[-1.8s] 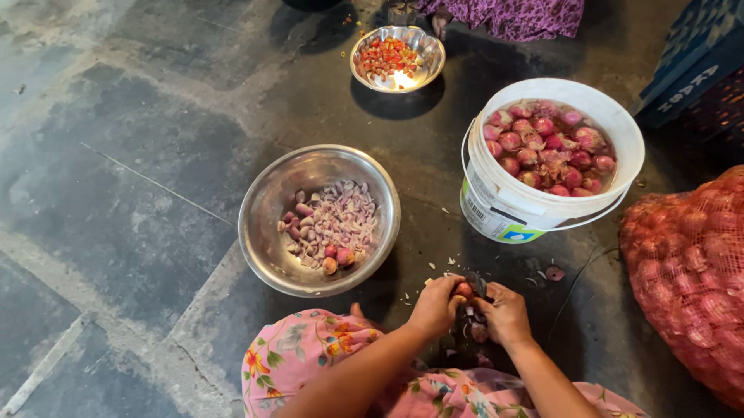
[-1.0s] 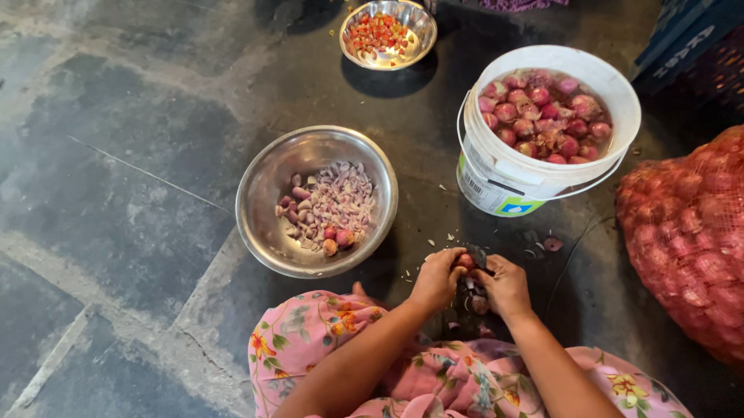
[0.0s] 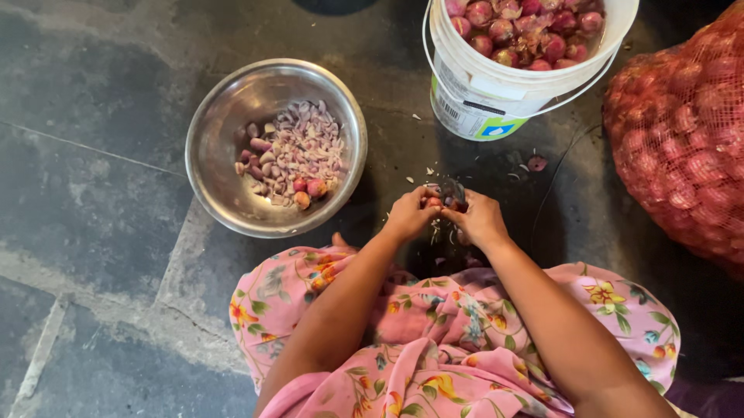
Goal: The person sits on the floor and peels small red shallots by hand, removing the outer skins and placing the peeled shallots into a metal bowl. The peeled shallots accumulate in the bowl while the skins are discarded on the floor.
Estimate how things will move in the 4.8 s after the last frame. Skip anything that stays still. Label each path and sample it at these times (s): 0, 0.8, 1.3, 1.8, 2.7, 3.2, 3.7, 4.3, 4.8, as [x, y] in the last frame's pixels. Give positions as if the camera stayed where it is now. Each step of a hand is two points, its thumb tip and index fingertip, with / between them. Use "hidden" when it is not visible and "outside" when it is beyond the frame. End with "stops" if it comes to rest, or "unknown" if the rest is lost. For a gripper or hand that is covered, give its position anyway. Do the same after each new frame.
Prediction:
small reddish shallot: [432, 203] [435, 199] [443, 202] [439, 203] [438, 209] [444, 224] [445, 226] [457, 230] [447, 232]
left hand: [437, 209]/[433, 196] [431, 202]/[426, 192] [443, 211]/[442, 188] [438, 211]/[436, 191] [433, 206]/[436, 205] [446, 236]/[445, 214] [432, 219]/[446, 212] [463, 239]/[462, 219] [456, 242]/[458, 221]
right hand: [443, 214]/[452, 205] [456, 214]/[453, 204] [457, 207]/[454, 200] [451, 203]/[447, 199] [449, 205]/[449, 204] [460, 223]/[458, 216] [463, 230]/[462, 218] [476, 240]/[474, 230] [485, 230]/[486, 223]

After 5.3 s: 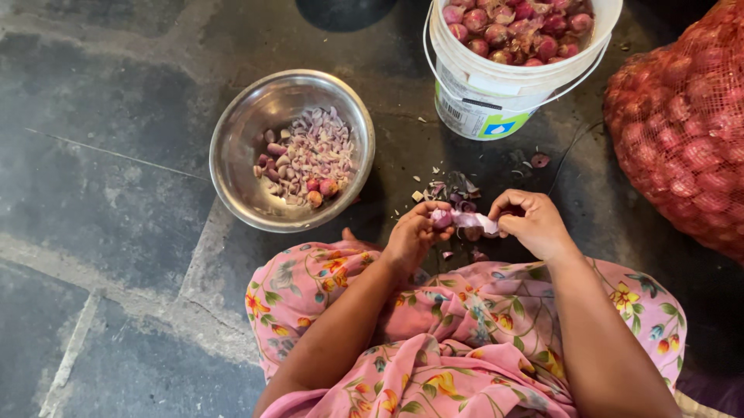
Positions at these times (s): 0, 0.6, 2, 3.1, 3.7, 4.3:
small reddish shallot: [441, 218] [450, 238] [432, 207] hidden hidden hidden
round pink-purple shallot: [328, 188] [328, 188] [328, 188] hidden [452, 204] [450, 200]
left hand: [436, 219]/[447, 204] [450, 241]/[463, 221] [437, 214]/[442, 186] [359, 157]/[351, 158] [450, 213]/[450, 192] [451, 214]/[447, 189]
right hand: [501, 220]/[493, 217] [504, 211]/[497, 206] [489, 211]/[490, 206] [478, 205]/[478, 194] [454, 218]/[464, 198] [458, 216]/[456, 194]

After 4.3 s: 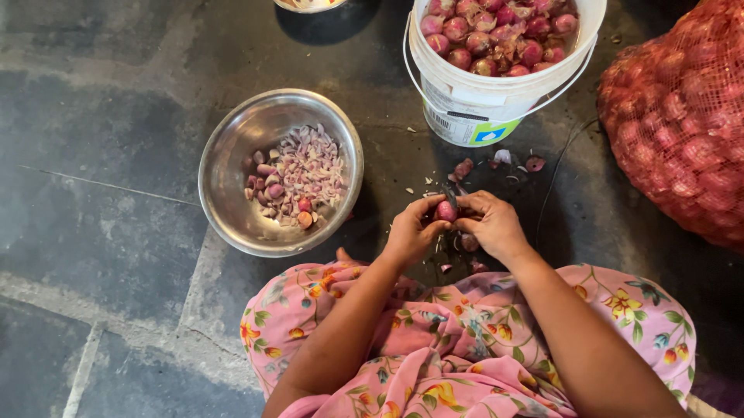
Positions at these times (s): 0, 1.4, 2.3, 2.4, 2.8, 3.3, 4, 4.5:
left hand: [447, 225]/[442, 199] [438, 209]/[436, 195] [430, 213]/[426, 200] [436, 219]/[431, 203] [442, 221]/[439, 196] [438, 222]/[432, 203] [432, 207]/[434, 208] [445, 232]/[444, 212]
right hand: [455, 226]/[452, 204] [440, 216]/[448, 196] [448, 230]/[456, 207] [448, 221]/[443, 212] [452, 215]/[445, 201] [446, 214]/[443, 209] [447, 210]/[446, 207] [457, 233]/[462, 223]

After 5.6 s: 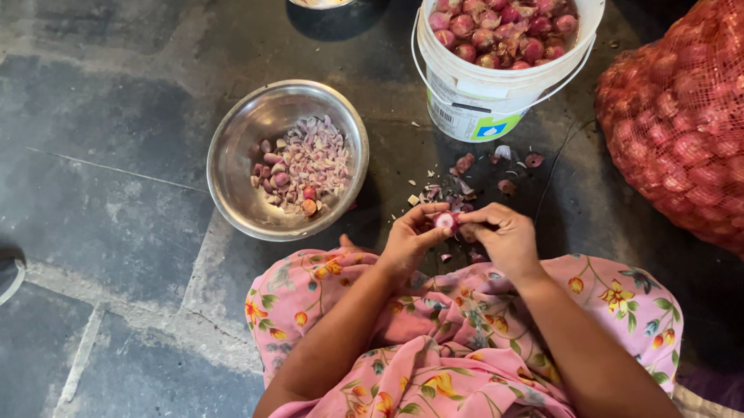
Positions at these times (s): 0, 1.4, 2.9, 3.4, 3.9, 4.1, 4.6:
round pink-purple shallot: [444, 222] [459, 243] hidden hidden hidden hidden hidden
small bright red shallot: [309, 194] [309, 194] hidden [315, 161] [430, 208] [442, 209] [449, 212]
small orange-brown shallot: [309, 207] [309, 207] hidden [325, 181] [417, 207] [423, 214] [426, 217]
left hand: [447, 231]/[447, 208] [459, 257]/[463, 210] [321, 183]/[316, 179] [320, 158]/[317, 146] [437, 217]/[429, 198] [442, 224]/[436, 197] [448, 224]/[451, 208]
right hand: [464, 226]/[461, 217] [486, 215]/[485, 211] [508, 189]/[508, 182] [492, 194]/[495, 182] [475, 209]/[479, 200] [457, 213]/[451, 212] [452, 222]/[453, 211]

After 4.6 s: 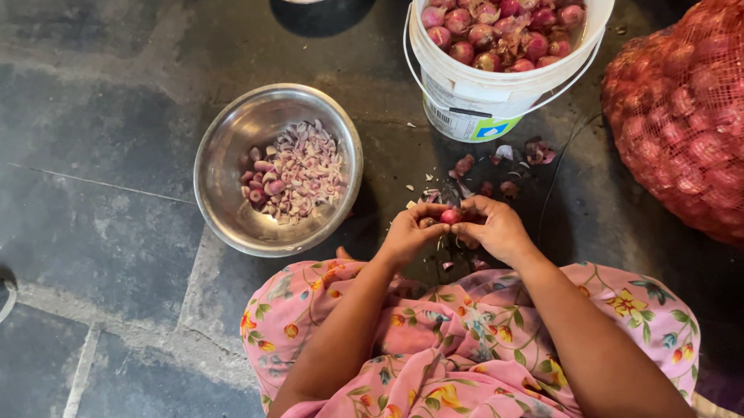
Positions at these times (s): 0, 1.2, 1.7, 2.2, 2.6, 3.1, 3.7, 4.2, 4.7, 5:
small bright red shallot: [450, 217] [438, 203] [439, 227] [436, 207] [446, 208] [446, 207] [443, 204] [437, 211] [451, 237] [468, 249]
left hand: [449, 228]/[451, 211] [438, 211]/[433, 196] [439, 226]/[447, 217] [428, 206]/[430, 196] [443, 217]/[445, 196] [447, 215]/[446, 196] [441, 211]/[437, 196] [438, 207]/[439, 207] [443, 231]/[443, 218] [458, 244]/[457, 233]
right hand: [453, 227]/[453, 215] [447, 206]/[448, 199] [447, 233]/[450, 224] [454, 236]/[463, 220] [454, 213]/[451, 206] [457, 213]/[455, 201] [456, 204]/[452, 202] [451, 219]/[445, 212] [460, 251]/[460, 215] [465, 245]/[464, 225]

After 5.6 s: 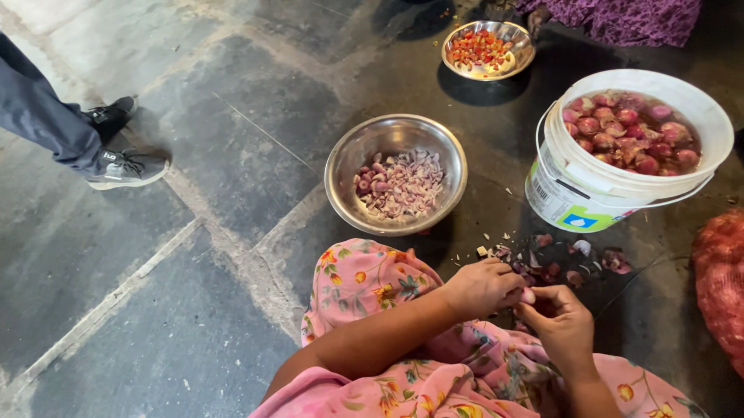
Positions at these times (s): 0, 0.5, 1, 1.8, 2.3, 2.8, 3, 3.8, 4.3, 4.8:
small bright red shallot: [525, 296] [527, 294] [529, 296] [532, 296] [542, 292] [549, 309] [547, 305] [539, 287] hidden hidden
small orange-brown shallot: hidden hidden hidden hidden hidden [488, 264] [496, 262] [507, 269] [501, 274] [490, 266]
left hand: [520, 297]/[517, 290] [512, 287]/[514, 283] [515, 296]/[514, 287] [512, 279]/[511, 282] [504, 267]/[504, 270] [485, 259]/[494, 252] [499, 258]/[499, 258] [504, 278]/[508, 260] [500, 282]/[504, 263] [488, 274]/[492, 260]
right hand: [520, 303]/[529, 293] [524, 305]/[531, 290] [525, 307]/[531, 289] [540, 307]/[540, 282] [553, 299]/[546, 278] [540, 284]/[536, 284] [532, 284]/[528, 281] [517, 280]/[519, 271] [515, 280]/[512, 273] [500, 270]/[499, 269]

